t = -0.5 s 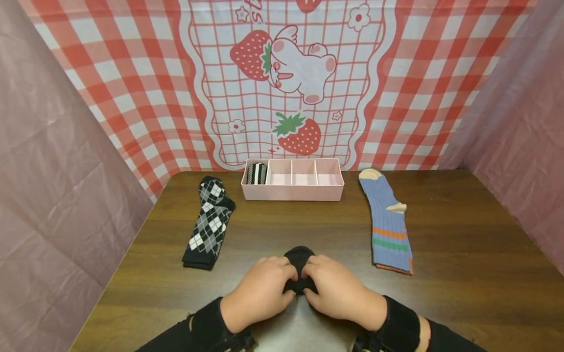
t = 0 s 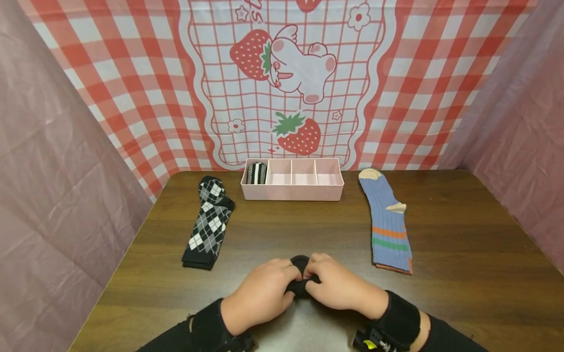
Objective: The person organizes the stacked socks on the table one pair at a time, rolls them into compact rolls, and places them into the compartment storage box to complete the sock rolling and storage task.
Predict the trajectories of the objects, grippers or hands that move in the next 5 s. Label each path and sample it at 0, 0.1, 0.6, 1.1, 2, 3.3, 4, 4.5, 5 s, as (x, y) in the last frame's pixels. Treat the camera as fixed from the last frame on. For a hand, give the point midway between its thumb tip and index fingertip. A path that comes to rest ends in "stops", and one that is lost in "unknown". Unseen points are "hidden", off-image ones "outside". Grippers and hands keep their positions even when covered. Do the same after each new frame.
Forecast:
plain black pair of socks: (299, 278) (299, 279) (298, 279) (295, 279) (299, 283) (298, 283) (300, 281) (299, 287) (306, 288)
left hand: (302, 285) (302, 284) (301, 277) (295, 273) (301, 283) (300, 277) (300, 279) (299, 283) (303, 287)

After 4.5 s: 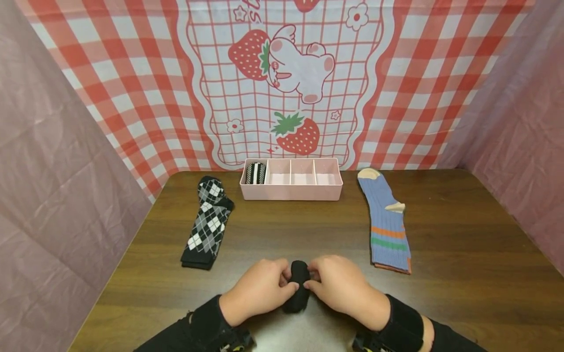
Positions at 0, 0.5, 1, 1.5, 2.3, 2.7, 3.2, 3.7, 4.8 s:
plain black pair of socks: (298, 286) (304, 288) (309, 288) (309, 287) (309, 286) (309, 286) (309, 286) (310, 285) (291, 206)
left hand: (298, 283) (302, 287) (306, 288) (306, 286) (258, 197) (248, 166) stops
right hand: (310, 280) (305, 277) (312, 278) (312, 278) (312, 277) (312, 276) (313, 276) (313, 276) (296, 200)

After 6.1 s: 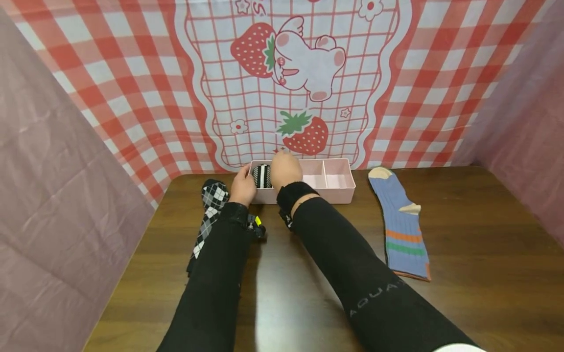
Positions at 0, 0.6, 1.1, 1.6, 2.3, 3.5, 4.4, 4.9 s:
black and grey argyle pair of socks: (208, 220) (208, 220) (208, 220) (208, 220) (208, 220) (214, 242) (221, 258) (228, 267)
left hand: (255, 167) (256, 167) (255, 167) (245, 157) (238, 192) (227, 209) (229, 220) (235, 226)
right hand: (282, 165) (281, 178) (288, 182) (276, 182) (242, 257) (220, 268) (226, 282) (234, 293)

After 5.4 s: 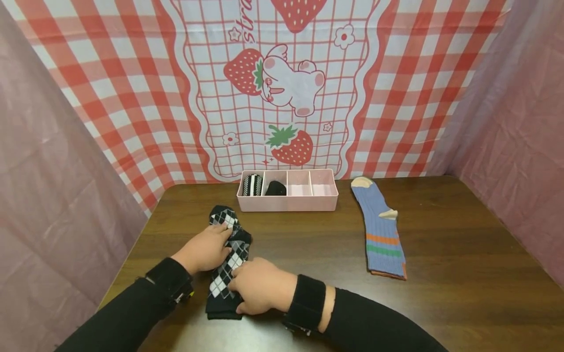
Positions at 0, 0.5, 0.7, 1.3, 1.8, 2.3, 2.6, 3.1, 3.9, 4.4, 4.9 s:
black and grey argyle pair of socks: (233, 259) (251, 265) (262, 267) (287, 268) (290, 268) (290, 269) (290, 270) (291, 270) (290, 269) stops
left hand: (237, 238) (257, 243) (266, 244) (292, 244) (292, 250) (288, 287) (290, 293) (290, 294) (293, 318) (291, 304) (288, 296)
right hand: (239, 299) (260, 308) (270, 310) (296, 311) (299, 312) (300, 313) (300, 319) (301, 323) (305, 312) (304, 308) (304, 303)

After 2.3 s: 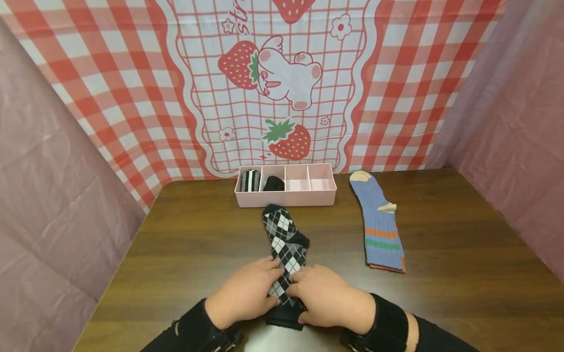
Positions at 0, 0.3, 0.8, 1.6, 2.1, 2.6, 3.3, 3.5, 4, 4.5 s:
left hand: (287, 283) (288, 289) (289, 290) (291, 314) (289, 300) (286, 292) (284, 290) (286, 290) (288, 296) (285, 289)
right hand: (298, 309) (299, 314) (300, 318) (303, 307) (303, 304) (302, 298) (300, 300) (300, 299) (298, 291) (298, 287)

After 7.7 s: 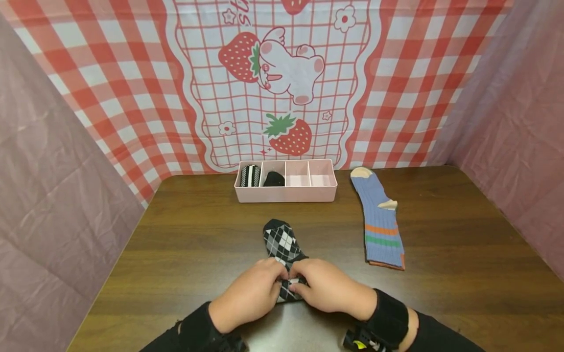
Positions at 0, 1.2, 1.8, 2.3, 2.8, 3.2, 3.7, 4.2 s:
black and grey argyle pair of socks: (286, 263) (288, 269) (288, 269) (287, 272) (286, 272) (284, 272) (288, 276) (291, 275)
left hand: (287, 279) (289, 290) (289, 292) (291, 290) (289, 283) (285, 280) (286, 281) (289, 283)
right hand: (295, 284) (298, 298) (297, 294) (295, 289) (295, 283) (298, 289) (296, 291) (295, 283)

